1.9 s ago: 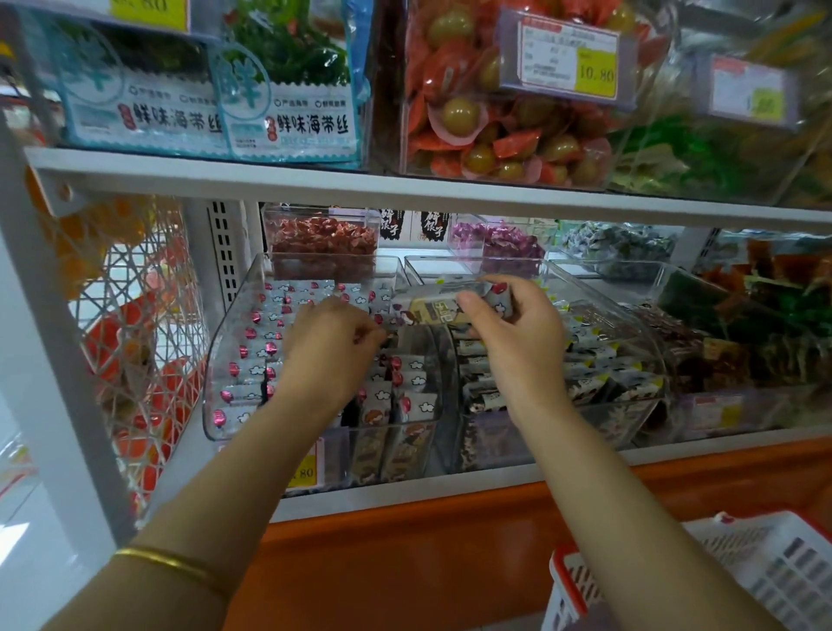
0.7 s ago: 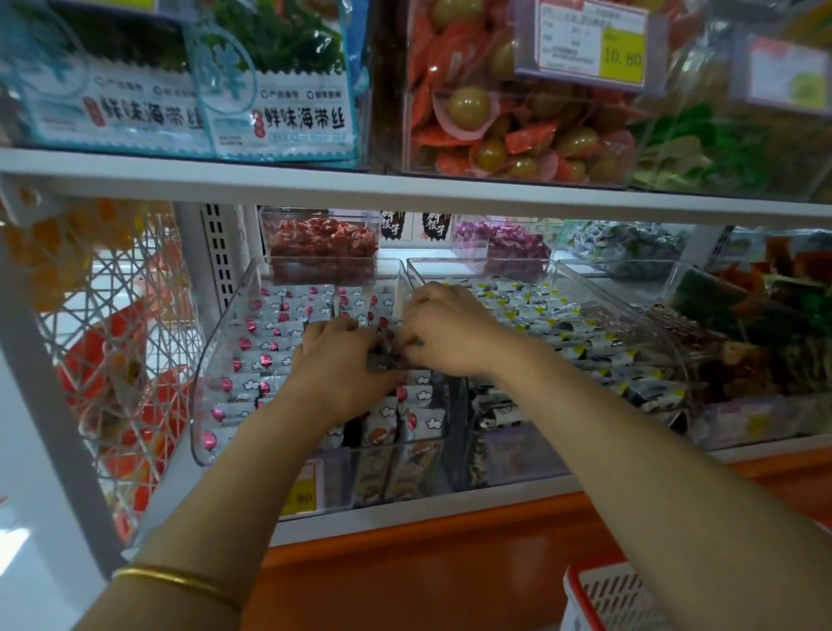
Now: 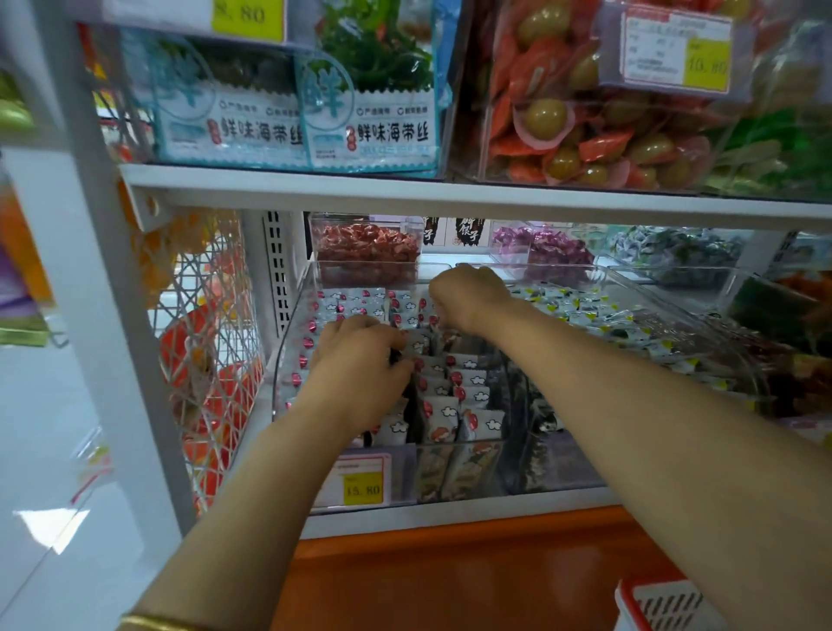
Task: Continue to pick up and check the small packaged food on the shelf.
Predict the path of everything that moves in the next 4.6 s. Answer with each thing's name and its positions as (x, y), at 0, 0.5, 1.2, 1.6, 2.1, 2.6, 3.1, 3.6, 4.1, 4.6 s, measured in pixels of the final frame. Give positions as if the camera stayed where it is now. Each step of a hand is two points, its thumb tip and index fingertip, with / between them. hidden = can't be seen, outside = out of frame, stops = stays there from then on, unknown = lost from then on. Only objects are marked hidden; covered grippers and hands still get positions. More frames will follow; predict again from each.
small cartoon-printed snack packet: hidden (460, 294) (474, 358) (476, 351) (471, 362) (489, 376) (493, 401) (484, 404) (485, 393) (513, 324)
left hand: (407, 348)/(406, 328) (396, 331)/(394, 300) (418, 336)/(423, 352) (415, 328)/(408, 352) (421, 332)/(433, 342) (449, 367)/(459, 337) (466, 377)/(460, 395) (454, 371)/(453, 394) (448, 379)/(458, 382) (452, 355)/(431, 326)
right hand: (454, 299)/(445, 309) (491, 265)/(498, 266) (531, 357)/(532, 362) (537, 339)/(541, 343) (527, 348)/(532, 354) (515, 352)/(506, 360) (512, 352)/(519, 391) (510, 353)/(517, 398) (523, 362)/(499, 375) (531, 317)/(549, 301)

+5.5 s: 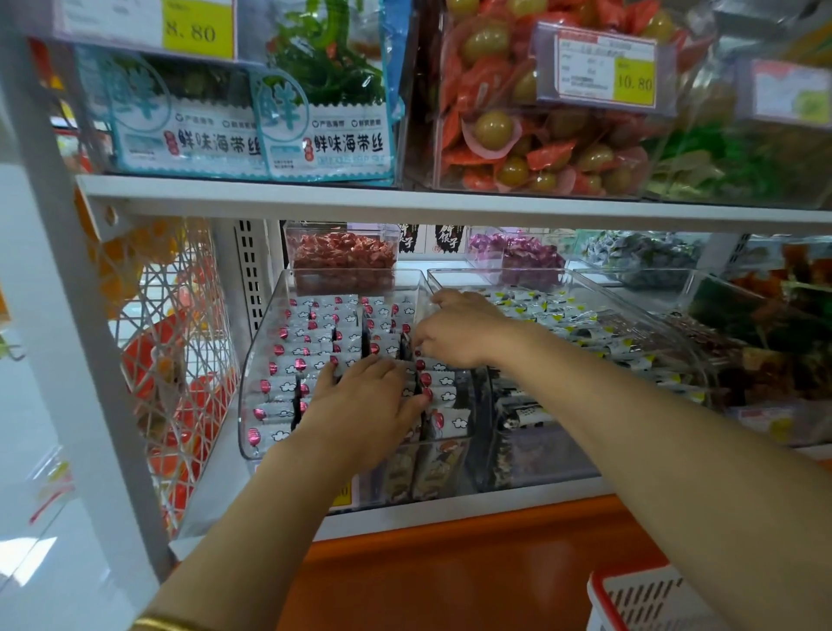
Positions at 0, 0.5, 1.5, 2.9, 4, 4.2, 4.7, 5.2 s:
small cartoon-printed snack packet: hidden hidden (432, 327) (435, 353) (426, 369) (445, 362) (418, 306) hidden
left hand: (424, 387)/(409, 359) (412, 384)/(395, 359) (379, 322)/(381, 317) (394, 345)/(404, 343) (387, 337)/(402, 363) (418, 332)/(434, 352) (409, 361)/(398, 341) (398, 360)/(397, 344)
right hand: (422, 340)/(417, 342) (417, 321)/(409, 321) (482, 309)/(482, 322) (488, 356)/(486, 357) (451, 375)/(453, 333) (469, 351)/(473, 342) (427, 290)/(439, 278) (423, 314)/(418, 325)

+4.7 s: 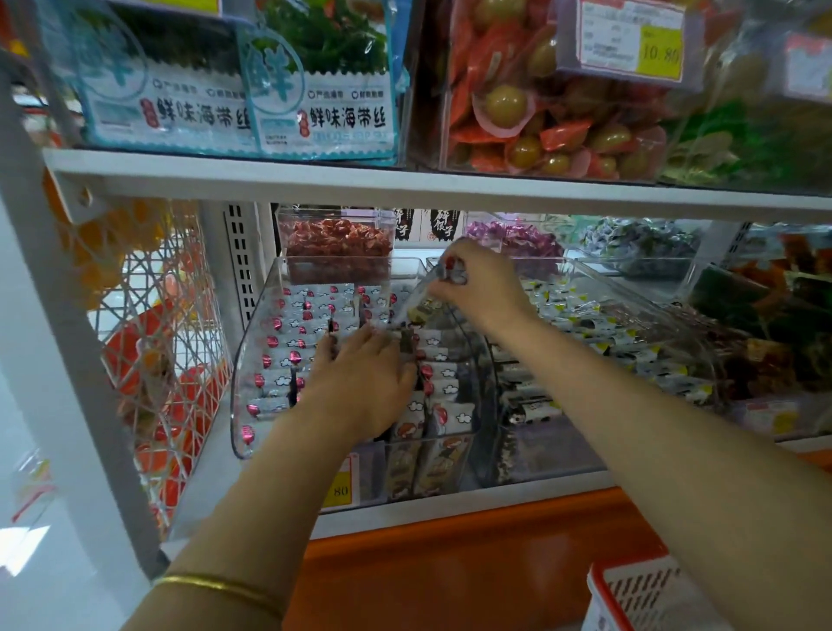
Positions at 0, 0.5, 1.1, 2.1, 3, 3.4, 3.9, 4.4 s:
small cartoon-printed snack packet: hidden hidden (422, 307) (462, 333) (468, 338) (480, 333) (464, 344) (468, 362)
left hand: (410, 354)/(397, 333) (398, 353)/(396, 335) (376, 343)/(372, 342) (386, 313)/(404, 345) (415, 328)/(415, 340) (417, 345)/(424, 338) (413, 321)/(433, 338) (432, 362)/(439, 316)
right hand: (429, 280)/(441, 267) (423, 305)/(418, 316) (418, 269)/(415, 273) (527, 320)/(520, 335) (523, 317)/(510, 326) (535, 310)/(516, 324) (523, 330)/(512, 325) (494, 337)/(483, 336)

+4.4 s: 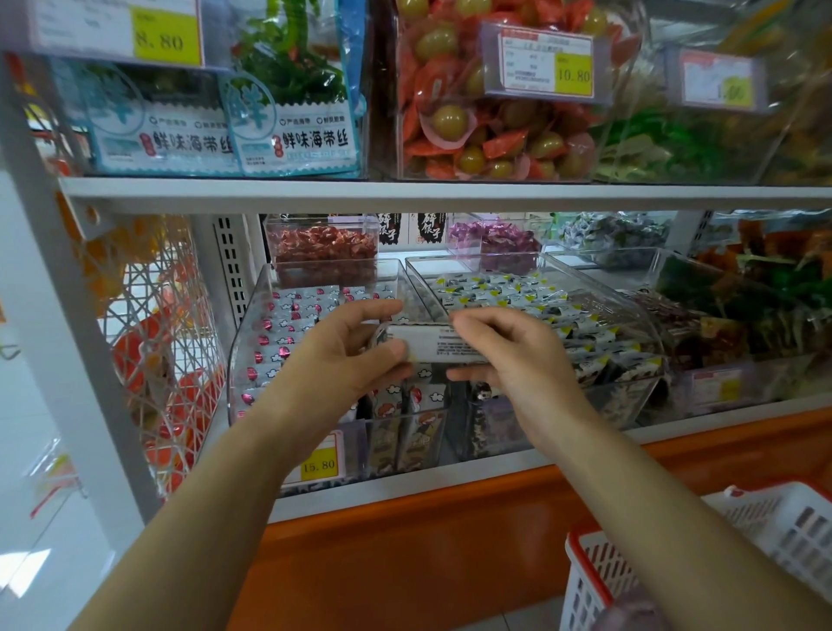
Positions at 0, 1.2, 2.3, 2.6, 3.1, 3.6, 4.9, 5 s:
small cartoon-printed snack packet: (433, 343) (395, 285) hidden hidden hidden hidden hidden hidden
small cartoon-printed snack packet: hidden hidden (388, 301) (404, 282) (415, 322) (415, 320) (423, 361) (424, 360)
left hand: (400, 345)/(406, 306) (392, 339)/(379, 321) (367, 333)/(360, 330) (352, 310)/(349, 283) (362, 319)/(381, 327) (358, 315)/(363, 326) (394, 329)/(397, 357) (391, 327)/(399, 352)
right hand: (455, 321)/(445, 320) (396, 269)/(404, 251) (397, 270)/(394, 272) (433, 253)/(443, 253) (467, 308)/(460, 313) (475, 318)/(466, 313) (446, 322)/(445, 341) (449, 322)/(445, 340)

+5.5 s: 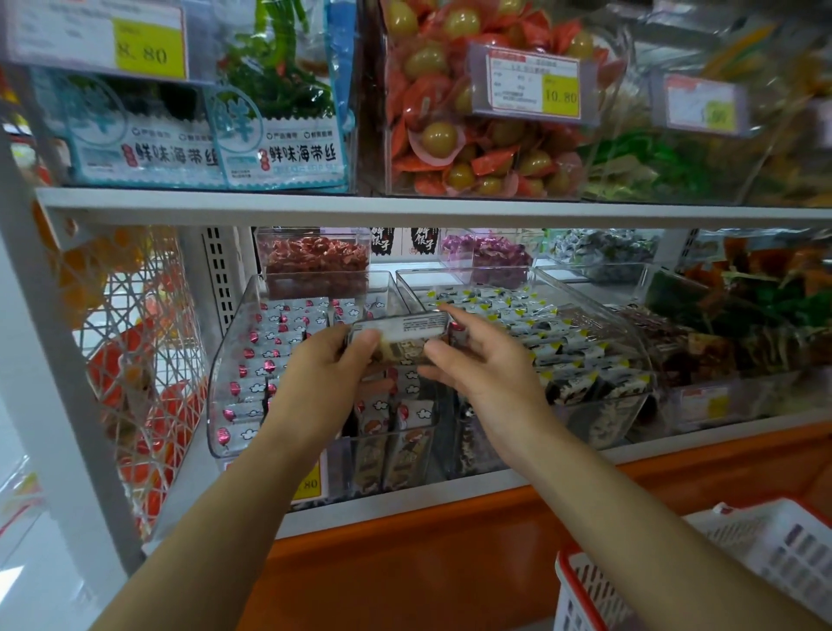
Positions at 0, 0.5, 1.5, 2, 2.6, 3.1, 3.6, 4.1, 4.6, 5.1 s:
small cartoon-printed snack packet: (402, 336) (460, 284) hidden hidden hidden hidden hidden hidden hidden hidden
small cartoon-printed snack packet: hidden hidden hidden hidden (384, 307) (401, 331) (403, 340) (402, 351) (407, 367) (407, 364)
left hand: (371, 330)/(391, 346) (368, 323)/(354, 330) (396, 329)/(397, 321) (382, 335)/(361, 340) (350, 318)/(351, 316) (350, 337)/(352, 341) (344, 339)/(343, 340) (364, 340)/(372, 332) (380, 340)/(367, 362) (369, 332)/(374, 357)
right hand: (426, 345)/(436, 299) (474, 277)/(484, 276) (381, 303)/(370, 304) (377, 289)/(380, 284) (420, 281)/(433, 286) (455, 317)/(448, 324) (461, 320)/(459, 328) (423, 334)/(420, 330) (425, 334)/(430, 355) (430, 331)/(432, 353)

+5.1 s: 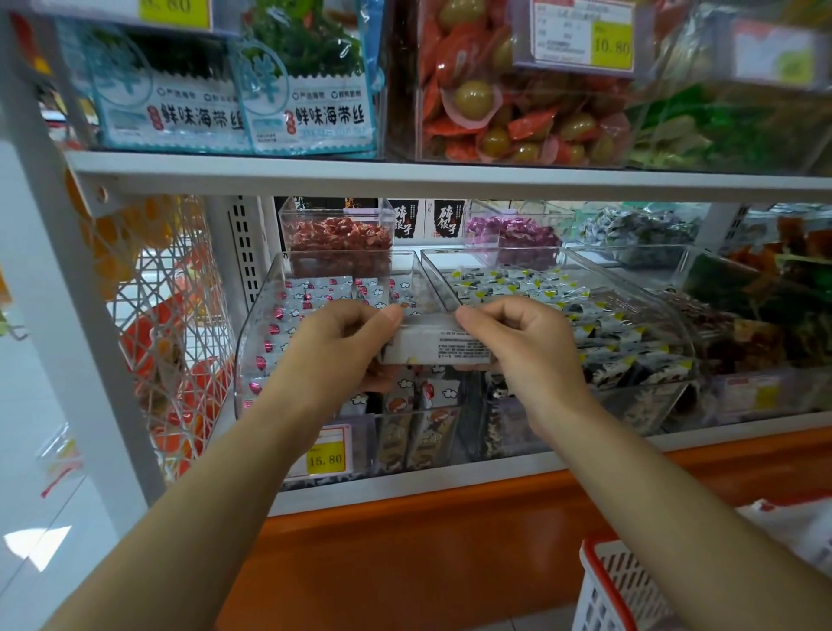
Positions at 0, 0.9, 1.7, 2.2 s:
small cartoon-printed snack packet: (434, 341) (475, 254) (407, 245) (397, 254)
left hand: (396, 306)/(400, 333) (417, 288)/(400, 280) (407, 298)/(402, 295) (408, 296)/(412, 295)
right hand: (459, 307)/(460, 330) (487, 245)/(499, 246) (415, 239)/(417, 211) (396, 250)/(391, 217)

